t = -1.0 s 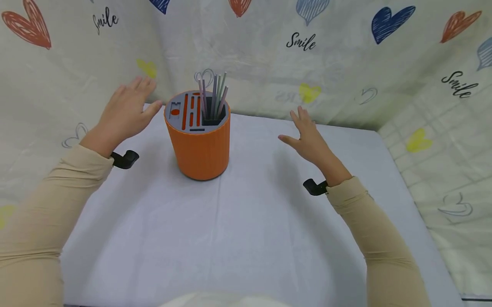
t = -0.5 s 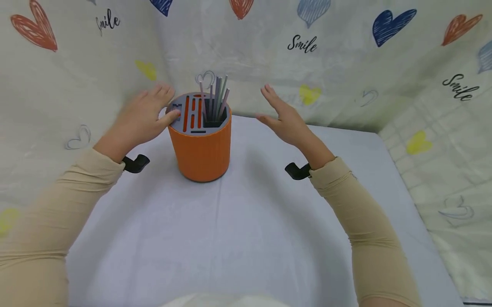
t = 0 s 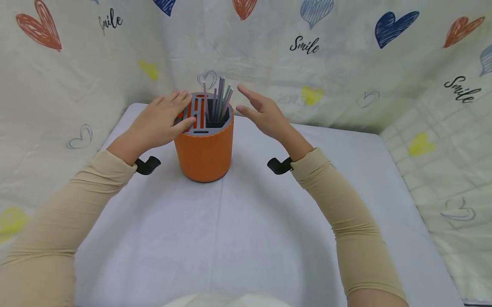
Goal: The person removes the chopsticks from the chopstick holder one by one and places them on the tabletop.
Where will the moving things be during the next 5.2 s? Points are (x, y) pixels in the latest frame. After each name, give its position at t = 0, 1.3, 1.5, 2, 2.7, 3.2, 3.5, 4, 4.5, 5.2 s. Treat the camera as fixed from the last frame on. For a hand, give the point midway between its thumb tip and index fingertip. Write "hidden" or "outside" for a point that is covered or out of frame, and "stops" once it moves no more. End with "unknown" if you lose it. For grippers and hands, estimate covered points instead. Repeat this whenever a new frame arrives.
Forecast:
pink chopstick: (227, 105) (226, 104) (228, 102) (239, 84) (284, 74) (268, 139) (258, 156) (249, 172) (247, 178) (246, 179)
right hand: (244, 97) (230, 102) (233, 99) (247, 72) (309, 34) (279, 106) (267, 125) (256, 143) (254, 152) (253, 154)

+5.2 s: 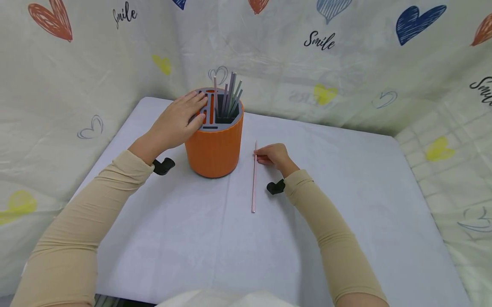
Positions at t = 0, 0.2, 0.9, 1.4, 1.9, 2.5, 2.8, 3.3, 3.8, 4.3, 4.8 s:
blue chopstick: (236, 103) (236, 103) (236, 103) (236, 103) (236, 103) (236, 103) (235, 103) (241, 89) (259, 67) (290, 59) (296, 113)
right hand: (262, 152) (264, 152) (269, 140) (263, 124) (252, 102) (244, 97) (241, 98) (249, 77) (278, 43) (326, 21) (318, 81)

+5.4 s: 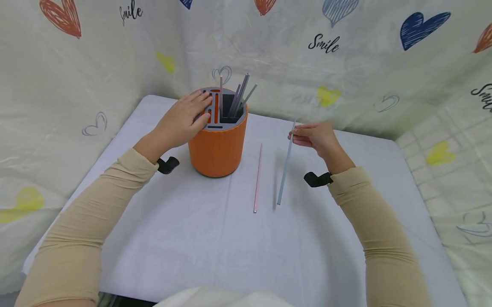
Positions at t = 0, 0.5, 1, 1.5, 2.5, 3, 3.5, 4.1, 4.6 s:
blue chopstick: (287, 162) (282, 171) (275, 177) (274, 179) stops
green chopstick: (247, 99) (247, 99) (247, 99) (247, 99) (247, 99) (247, 99) (247, 99) (252, 87) (282, 61)
right hand: (299, 129) (291, 143) (284, 150) (283, 153) (287, 137) (268, 104) (254, 93) (262, 74) (312, 22)

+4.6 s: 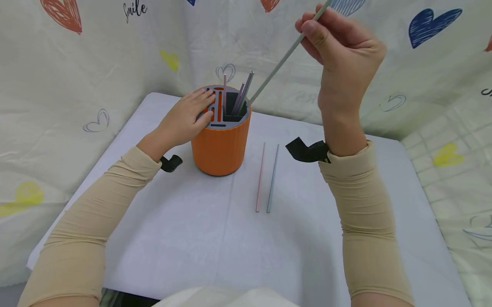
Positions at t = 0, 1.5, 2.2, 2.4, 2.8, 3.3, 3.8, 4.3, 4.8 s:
green chopstick: (289, 52) (290, 177) (291, 180) stops
right hand: (319, 16) (299, 150) (298, 154) (298, 154) (302, 149) (283, 120) (264, 97) (253, 89) (255, 82)

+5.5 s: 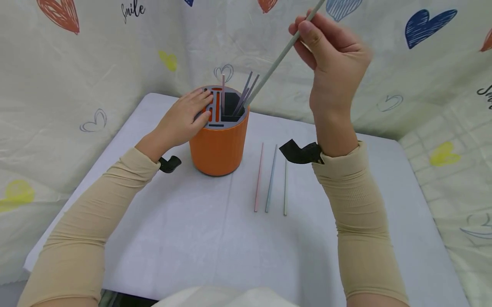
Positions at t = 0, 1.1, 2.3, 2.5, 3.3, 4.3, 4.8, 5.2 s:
green chopstick: (283, 54) (304, 157) (297, 178) (297, 180) (295, 200) stops
purple chopstick: (248, 94) (248, 94) (248, 94) (248, 94) (248, 94) (247, 94) (257, 81) (272, 67)
right hand: (314, 18) (315, 131) (305, 155) (306, 156) (278, 116) (255, 88) (268, 62) (290, 41)

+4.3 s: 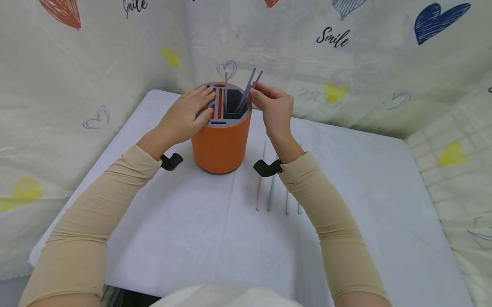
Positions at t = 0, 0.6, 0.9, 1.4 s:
purple chopstick: (250, 91) (261, 77) (276, 63) (317, 55)
right hand: (258, 85) (273, 58) (296, 35) (346, 20)

